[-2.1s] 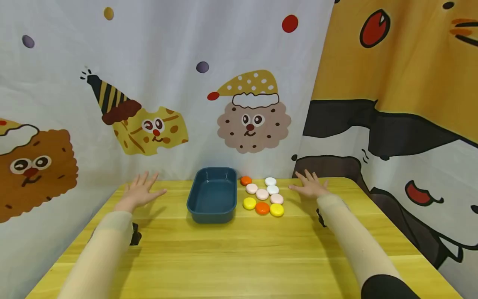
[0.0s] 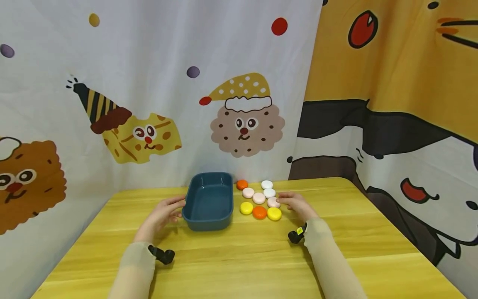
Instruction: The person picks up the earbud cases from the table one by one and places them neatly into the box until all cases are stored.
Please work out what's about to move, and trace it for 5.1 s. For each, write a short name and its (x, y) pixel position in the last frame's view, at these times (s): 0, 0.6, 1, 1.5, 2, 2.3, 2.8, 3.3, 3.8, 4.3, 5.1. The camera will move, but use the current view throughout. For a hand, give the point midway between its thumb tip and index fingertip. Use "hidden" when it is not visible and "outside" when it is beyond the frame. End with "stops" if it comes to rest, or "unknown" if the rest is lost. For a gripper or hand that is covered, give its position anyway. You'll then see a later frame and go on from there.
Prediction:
pink round earbud case: (273, 203) (273, 203) (274, 202) (276, 203) (279, 203) (280, 202) (279, 203) (280, 202) (281, 201) (281, 196) (281, 188)
right hand: (279, 198) (278, 200) (278, 200) (281, 201) (284, 200) (285, 199) (280, 200) (280, 202) (281, 201) (281, 196) (282, 188)

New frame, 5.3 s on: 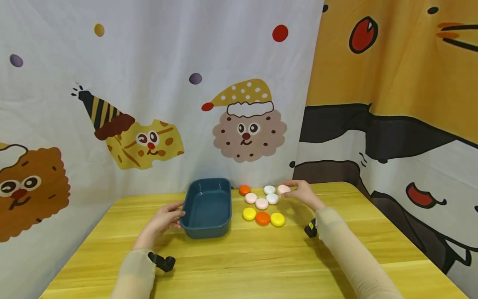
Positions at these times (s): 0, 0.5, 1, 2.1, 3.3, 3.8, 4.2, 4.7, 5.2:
pink round earbud case: (284, 190) (283, 183) (282, 178) (266, 180) (250, 181) (248, 181) (243, 180) (238, 180) (231, 178)
right hand: (285, 190) (283, 184) (282, 179) (266, 181) (250, 183) (247, 182) (243, 181) (237, 181) (230, 179)

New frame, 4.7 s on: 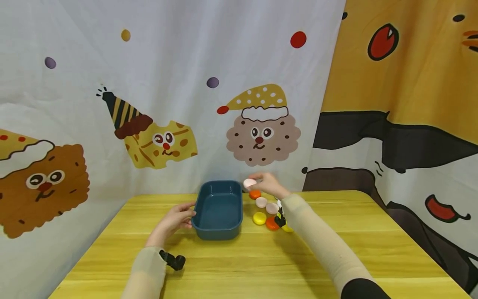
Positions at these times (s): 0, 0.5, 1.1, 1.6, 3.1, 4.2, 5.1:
pink round earbud case: (249, 184) (243, 180) (237, 181) (234, 181) (222, 182) (216, 186) (215, 191)
right hand: (249, 184) (242, 181) (236, 181) (233, 181) (221, 182) (215, 186) (215, 191)

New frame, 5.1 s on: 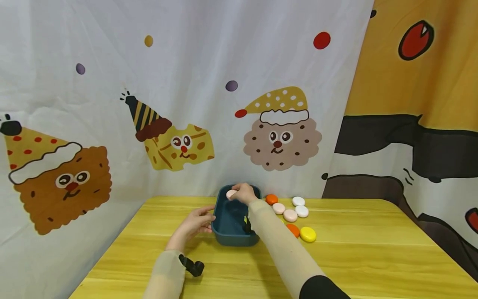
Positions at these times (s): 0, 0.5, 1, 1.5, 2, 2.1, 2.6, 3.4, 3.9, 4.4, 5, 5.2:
right hand: (231, 195) (231, 197) (231, 199) (230, 192) (239, 183) (244, 183) (273, 188) (300, 222) (307, 231) stops

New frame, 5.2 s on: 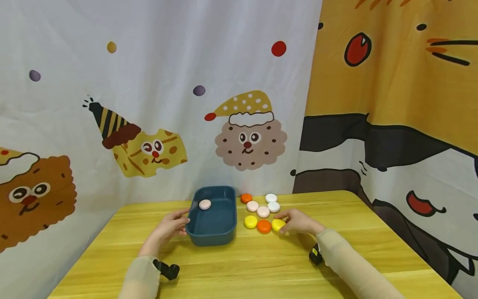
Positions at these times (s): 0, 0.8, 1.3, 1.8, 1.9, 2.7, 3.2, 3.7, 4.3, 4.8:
yellow round earbud case: (279, 225) (279, 213) (274, 207) (268, 202) (267, 201) (258, 197) (251, 197) (245, 195) (234, 192) (226, 192)
right hand: (278, 227) (279, 214) (274, 208) (268, 203) (267, 202) (258, 199) (250, 198) (243, 196) (233, 193) (225, 193)

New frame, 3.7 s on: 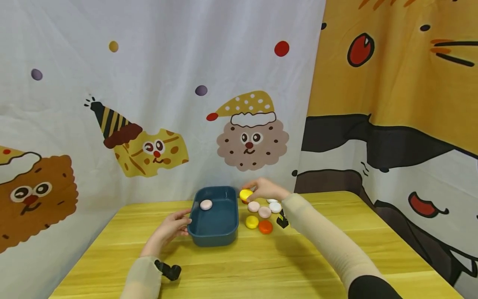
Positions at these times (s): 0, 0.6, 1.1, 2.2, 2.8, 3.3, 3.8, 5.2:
yellow round earbud case: (246, 195) (236, 192) (228, 192) (217, 195) (210, 195) (206, 195) (206, 195) (204, 206)
right hand: (245, 196) (235, 193) (227, 194) (217, 195) (210, 196) (206, 195) (205, 196) (204, 208)

